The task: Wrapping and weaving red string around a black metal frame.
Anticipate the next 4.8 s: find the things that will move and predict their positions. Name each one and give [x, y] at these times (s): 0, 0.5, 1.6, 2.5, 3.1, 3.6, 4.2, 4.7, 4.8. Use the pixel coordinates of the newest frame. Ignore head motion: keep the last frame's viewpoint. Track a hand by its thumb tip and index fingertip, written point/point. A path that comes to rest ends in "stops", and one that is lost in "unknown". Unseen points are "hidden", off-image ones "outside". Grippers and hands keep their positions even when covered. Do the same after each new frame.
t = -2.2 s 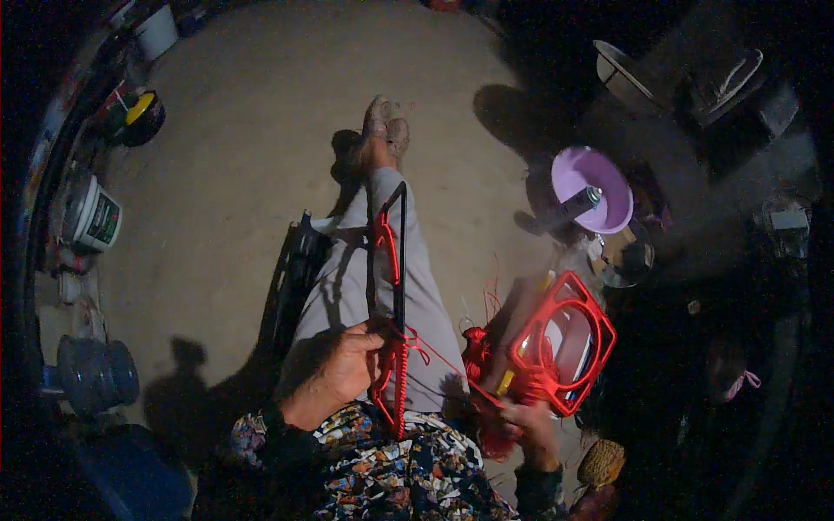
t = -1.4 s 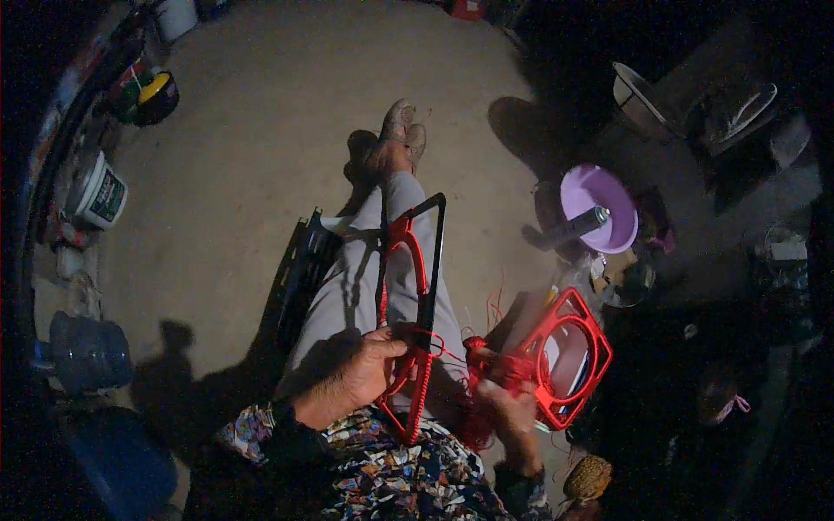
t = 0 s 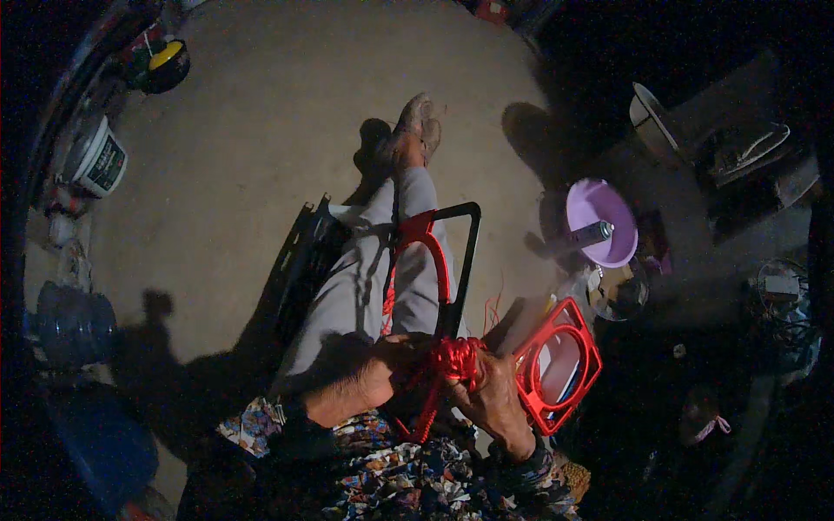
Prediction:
black metal frame with red wrapping: [442, 320] [440, 324] [431, 317] [428, 315] [432, 316] [423, 310] [430, 319] [422, 317] [420, 318]
bundle of red string: [453, 361] [450, 382] [478, 313] [394, 324] [428, 330] [412, 308] [516, 331] [529, 439] [528, 440]
left hand: [418, 349]/[437, 346] [411, 376]/[418, 362] [411, 350]/[422, 345] [411, 341]/[419, 327] [415, 341]/[422, 324] [421, 340]/[430, 321] [409, 339]/[416, 310] [408, 344]/[415, 315] [407, 339]/[414, 317]
right hand: [451, 373]/[455, 361] [445, 381]/[448, 378] [479, 313]/[470, 303] [430, 330]/[422, 315] [500, 358]/[492, 365] [411, 328]/[407, 296] [500, 320]/[526, 289] [512, 439]/[525, 422] [517, 430]/[525, 419]

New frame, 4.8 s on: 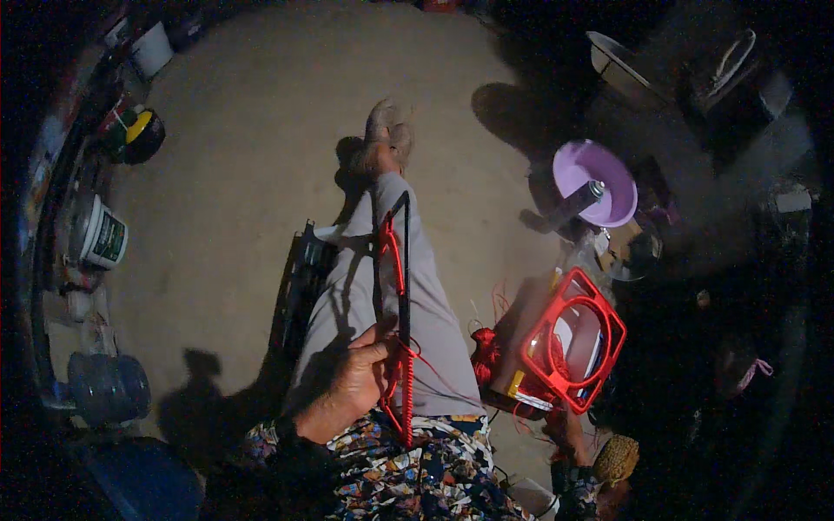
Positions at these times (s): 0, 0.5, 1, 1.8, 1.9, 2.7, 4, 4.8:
bundle of red string: [558, 425] [458, 371] [493, 402] [485, 375] [484, 375] [446, 354] [444, 371] [376, 317]
left hand: [390, 342]/[398, 319] [383, 338]/[396, 326] [394, 347]/[408, 343] [387, 347]/[406, 342] [386, 347]/[406, 343] [389, 349]/[402, 337] [375, 341]/[395, 347] [378, 348]/[390, 338]
right hand: [545, 416]/[552, 402] [442, 376]/[447, 386] [468, 413]/[472, 420] [500, 353]/[488, 347] [496, 357]/[484, 350] [422, 365]/[439, 376] [432, 367]/[440, 374] [383, 320]/[372, 315]

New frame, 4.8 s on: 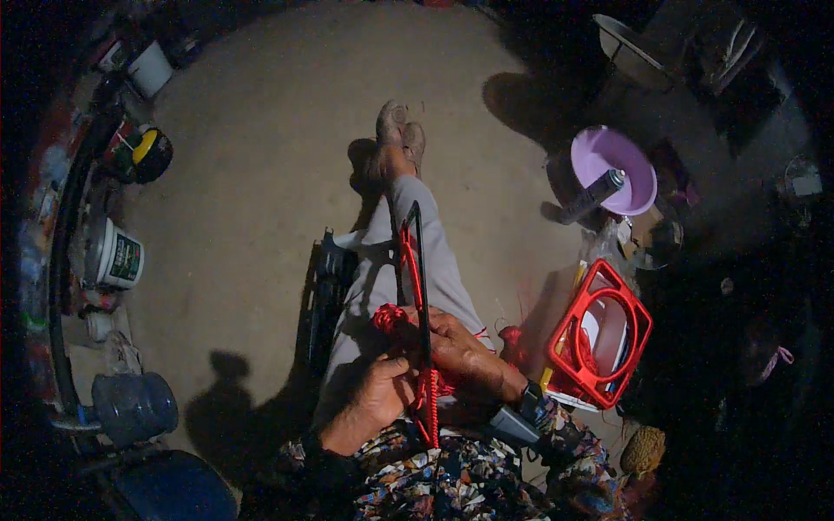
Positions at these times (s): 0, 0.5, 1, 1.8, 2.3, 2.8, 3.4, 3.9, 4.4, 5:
black metal frame with red wrapping: [422, 326] [421, 326] [423, 326] [420, 325] [414, 323] [426, 366] [426, 381] [420, 325] stops
bundle of red string: [401, 328] [410, 334] [408, 333] [409, 339] [488, 313] [458, 257] [425, 256] [397, 299] [403, 313] [497, 325]
left hand: [405, 359]/[416, 348] [409, 357]/[420, 344] [409, 357]/[419, 343] [408, 354]/[418, 340] [404, 361]/[419, 350] [385, 336]/[393, 326] [399, 334]/[403, 313] [410, 353]/[419, 336] [408, 351]/[418, 339] [410, 353]/[425, 346]
right hand: [408, 332]/[397, 325] [453, 343]/[444, 344] [450, 395]/[448, 383] [434, 352]/[423, 341] [510, 296]/[495, 294] [410, 304]/[383, 288] [419, 337]/[401, 322] [433, 343]/[426, 325] [432, 351]/[425, 317] [516, 343]/[512, 318]

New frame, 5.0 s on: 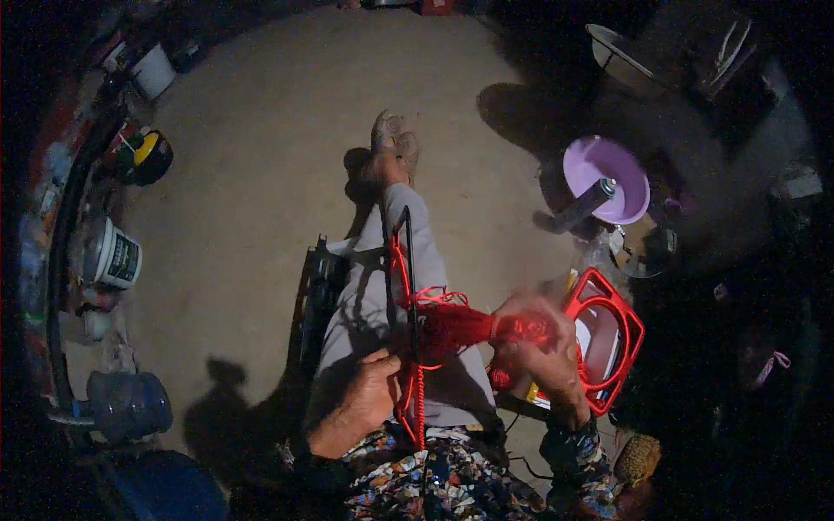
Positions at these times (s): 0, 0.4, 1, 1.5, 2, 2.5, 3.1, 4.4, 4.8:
bundle of red string: [480, 327] [607, 369] [525, 376] [510, 376] [685, 437] [584, 406] [496, 418] [503, 424] [493, 428]
left hand: [397, 356]/[412, 349] [399, 356]/[412, 350] [401, 353]/[413, 349] [399, 353]/[414, 347] [397, 355]/[412, 346] [397, 351]/[411, 343] [406, 355]/[420, 345] [400, 353]/[423, 351] [410, 365]/[426, 361]
right hand: [498, 345]/[495, 321] [654, 329]/[628, 352] [519, 387]/[521, 365] [475, 387]/[485, 376] [639, 409]/[641, 395] [569, 419]/[575, 393] [459, 453]/[462, 412] [470, 464]/[463, 416] [462, 462]/[459, 434]

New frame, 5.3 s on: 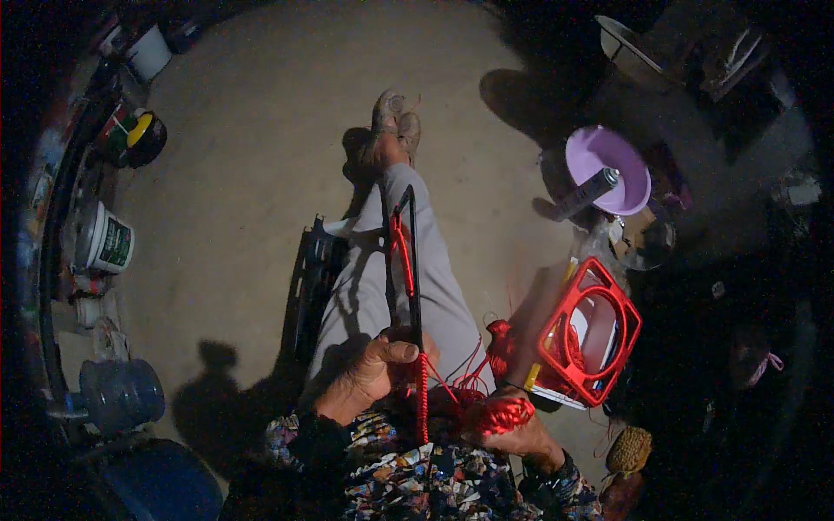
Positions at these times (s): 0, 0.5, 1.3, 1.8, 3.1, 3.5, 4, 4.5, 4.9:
bundle of red string: [495, 414] [513, 354] [508, 293] [489, 271] [395, 323] [422, 327] [424, 323] [403, 305] [385, 312]
left hand: [406, 352]/[420, 356] [411, 353]/[419, 355] [411, 349]/[428, 335] [410, 349]/[426, 334] [408, 346]/[419, 332] [408, 345]/[420, 339] [411, 343]/[422, 335] [371, 353]/[381, 332] [373, 353]/[381, 323]
right hand: [466, 437]/[467, 413] [498, 340]/[498, 337] [505, 304]/[513, 274] [490, 280]/[494, 252] [434, 330]/[430, 310] [469, 383]/[463, 373] [496, 348]/[490, 351] [406, 311]/[401, 298] [375, 309]/[371, 295]

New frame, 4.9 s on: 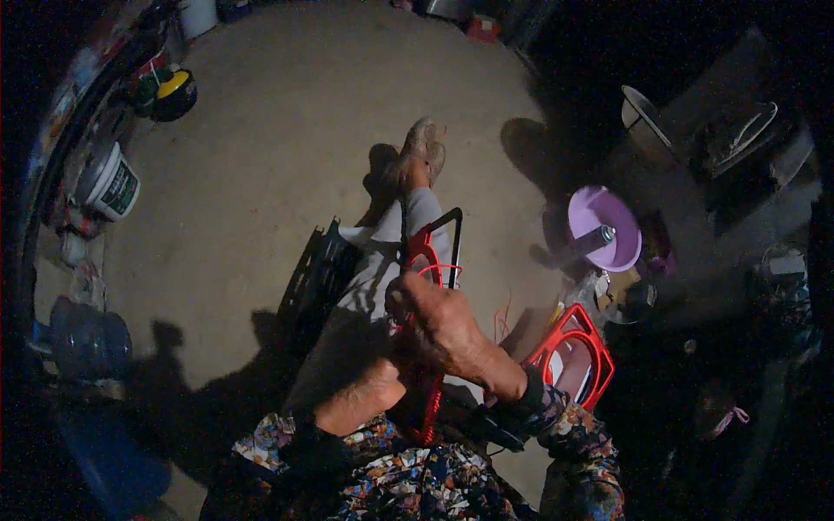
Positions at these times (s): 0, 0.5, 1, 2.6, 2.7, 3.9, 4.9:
black metal frame with red wrapping: [437, 313] [428, 325] [427, 325] [431, 324] [432, 324] [424, 325] [421, 324]
bundle of red string: [410, 313] [546, 385] [518, 413] [506, 419] [505, 420] [503, 406] [506, 392]
left hand: [387, 351]/[394, 326] [421, 347]/[424, 318] [420, 346]/[429, 326] [418, 347]/[431, 341] [417, 347]/[430, 343] [428, 361]/[424, 354] [411, 344]/[421, 351]
right hand: [402, 308]/[400, 295] [533, 386]/[546, 353] [520, 400]/[519, 392] [487, 412]/[484, 424] [489, 414]/[488, 427] [485, 415]/[494, 430] [543, 359]/[520, 359]

